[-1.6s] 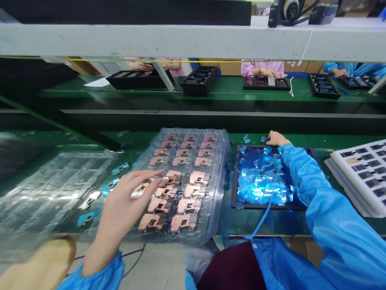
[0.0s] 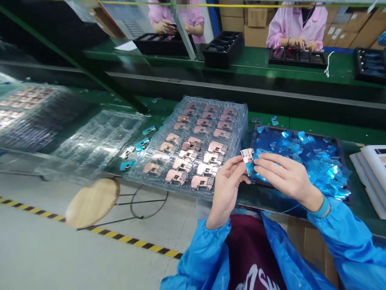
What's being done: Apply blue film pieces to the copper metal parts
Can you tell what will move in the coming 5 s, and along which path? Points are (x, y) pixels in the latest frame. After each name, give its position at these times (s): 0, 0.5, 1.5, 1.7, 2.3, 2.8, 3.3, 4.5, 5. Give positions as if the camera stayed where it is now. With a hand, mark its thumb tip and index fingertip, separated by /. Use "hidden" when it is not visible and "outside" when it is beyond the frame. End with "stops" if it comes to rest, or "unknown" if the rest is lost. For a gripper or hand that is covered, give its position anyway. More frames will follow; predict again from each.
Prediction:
copper metal part: (248, 160) (190, 151) (222, 133) stops
copper metal part: hidden hidden (284, 123) (285, 122) (251, 127) (247, 153) (245, 151) (228, 123) (224, 125)
left hand: (247, 163)/(243, 159) (190, 148)/(186, 145) (221, 134)/(224, 130) (204, 155)/(210, 147) (240, 148)/(240, 137) (244, 159)/(244, 152) (245, 159)/(242, 151) (228, 120)/(228, 121) (215, 134)/(217, 126)
right hand: (264, 173)/(251, 173) (291, 154)/(288, 153) (284, 126)/(282, 116) (280, 125)/(280, 118) (256, 137)/(249, 113) (252, 143)/(250, 147) (257, 158)/(248, 160) (300, 125)/(300, 125) (285, 125)/(288, 123)

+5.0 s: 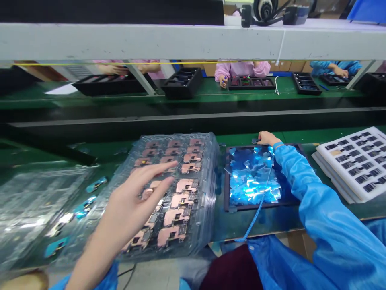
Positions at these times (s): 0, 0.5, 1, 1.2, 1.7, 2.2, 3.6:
copper metal part: (256, 141) (240, 168) (234, 186) (233, 187) (225, 188) (222, 189) (213, 221)
left hand: (175, 178)/(178, 166) (221, 190)/(220, 174) (235, 192)/(231, 187) (236, 193)/(230, 187) (228, 191)/(226, 184) (223, 192)/(221, 185) (218, 208)/(222, 200)
right hand: (255, 141)/(258, 138) (246, 164)/(244, 156) (239, 176)/(235, 178) (239, 180)/(232, 178) (248, 198)/(240, 200) (248, 187)/(243, 191) (225, 195)/(222, 199)

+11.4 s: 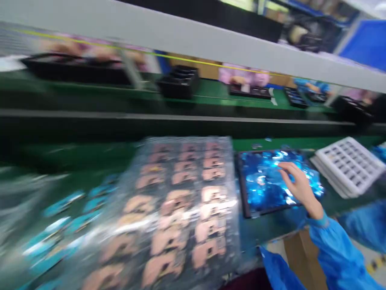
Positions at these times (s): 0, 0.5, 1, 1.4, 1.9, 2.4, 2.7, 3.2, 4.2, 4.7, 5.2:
copper metal part: hidden hidden (280, 141) (264, 185) (264, 186) (269, 193) (267, 194) (248, 197) (202, 194) (180, 193) (180, 193)
copper metal part: hidden hidden hidden hidden hidden hidden hidden hidden (290, 139) (288, 137) (280, 154)
right hand: (274, 171)/(272, 165) (287, 143)/(292, 143) (282, 145)/(284, 134) (279, 196)/(272, 174) (279, 182)/(273, 184) (282, 193)/(278, 196) (286, 204)/(280, 207) (302, 186)/(302, 185) (293, 140)/(294, 137) (284, 133)/(289, 134) unknown

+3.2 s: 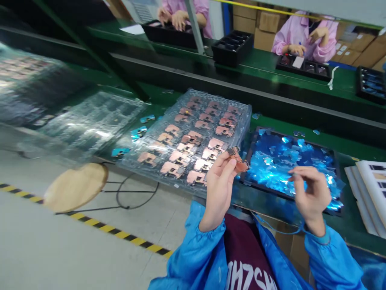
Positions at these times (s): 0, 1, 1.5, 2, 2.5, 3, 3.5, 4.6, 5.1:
copper metal part: (239, 161) (207, 144) (195, 137) stops
copper metal part: hidden (328, 136) (325, 133) (306, 142) (263, 164) (266, 168) (270, 170) (220, 130) (214, 115)
right hand: (296, 175)/(295, 173) (328, 137)/(332, 135) (320, 126)/(328, 129) unknown

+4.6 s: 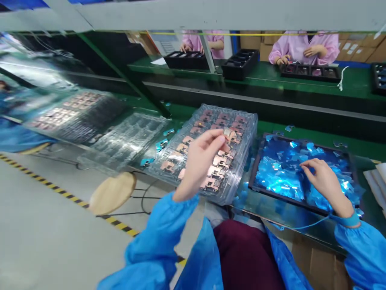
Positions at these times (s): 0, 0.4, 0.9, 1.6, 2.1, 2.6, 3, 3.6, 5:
copper metal part: (227, 139) (222, 125) (217, 128) stops
copper metal part: hidden hidden hidden (277, 154) (264, 166) (265, 171) (260, 168) (223, 120) (241, 123)
left hand: (227, 136)/(227, 133) (223, 124)/(221, 124) unknown
right hand: (305, 167)/(301, 167) (331, 156)/(327, 153) (340, 145)/(348, 144) (281, 166)/(285, 133) (270, 162)/(267, 165) (270, 168)/(266, 168) (271, 182)/(265, 184) (300, 167)/(297, 166) (300, 135)/(310, 108)

